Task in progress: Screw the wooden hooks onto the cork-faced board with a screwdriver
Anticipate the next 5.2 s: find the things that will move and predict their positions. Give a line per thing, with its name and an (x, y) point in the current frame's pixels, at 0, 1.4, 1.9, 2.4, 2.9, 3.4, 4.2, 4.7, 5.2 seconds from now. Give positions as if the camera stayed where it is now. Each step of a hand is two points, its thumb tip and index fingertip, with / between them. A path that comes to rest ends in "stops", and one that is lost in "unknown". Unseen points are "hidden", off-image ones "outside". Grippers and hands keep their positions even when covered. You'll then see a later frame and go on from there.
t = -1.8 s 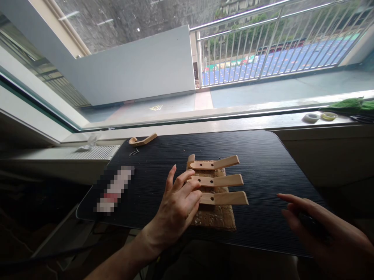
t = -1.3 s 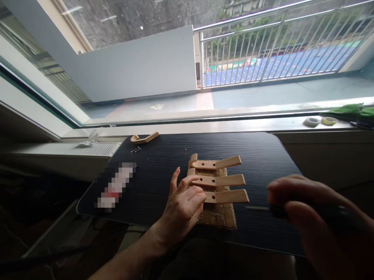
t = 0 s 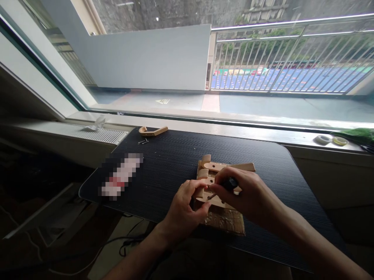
black-handled screwdriver: (228, 185) (216, 191) (211, 193) stops
left hand: (205, 201)/(207, 185) (207, 200)/(213, 194) (207, 199)/(208, 201) (205, 199)/(206, 202) (205, 204)/(208, 197) (201, 201)/(208, 197) (210, 200)/(207, 202) stops
right hand: (213, 187)/(219, 188) (220, 189)/(220, 201) (215, 191)/(219, 200) (216, 191)/(217, 200) (215, 192)/(218, 195) (214, 193)/(221, 198) (220, 193)/(222, 199) (224, 196)/(224, 202) (223, 193)/(220, 198)

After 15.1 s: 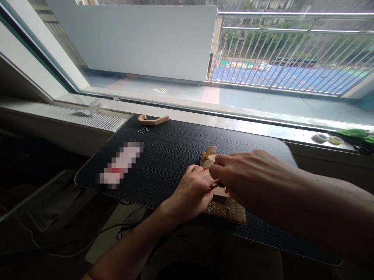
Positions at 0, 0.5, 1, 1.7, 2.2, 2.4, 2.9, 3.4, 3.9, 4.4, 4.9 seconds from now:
left hand: (212, 188)/(218, 189) (213, 188)/(218, 191) (213, 187)/(218, 191) (213, 189)/(218, 192) (210, 191)/(218, 183) (204, 190)/(214, 181) (213, 193)/(215, 184) (216, 188)/(220, 188) (214, 189)/(223, 185) (214, 191)/(225, 185) (215, 190)/(223, 187)

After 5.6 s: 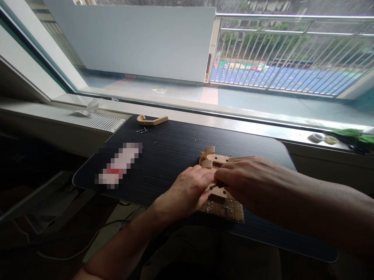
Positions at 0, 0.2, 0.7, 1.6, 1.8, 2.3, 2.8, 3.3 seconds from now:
left hand: (212, 189)/(221, 181) (213, 189)/(218, 182) (212, 187)/(216, 185) (213, 186)/(216, 186) (212, 185)/(215, 186) (212, 186)/(215, 186) (207, 188)/(213, 179) (206, 190)/(211, 176)
right hand: (228, 185)/(224, 190) (229, 184)/(226, 190) (232, 182)/(224, 181) (234, 181)/(229, 186) (233, 180)/(226, 184) (230, 181)/(223, 185) (228, 180)/(224, 182) (229, 180)/(227, 182)

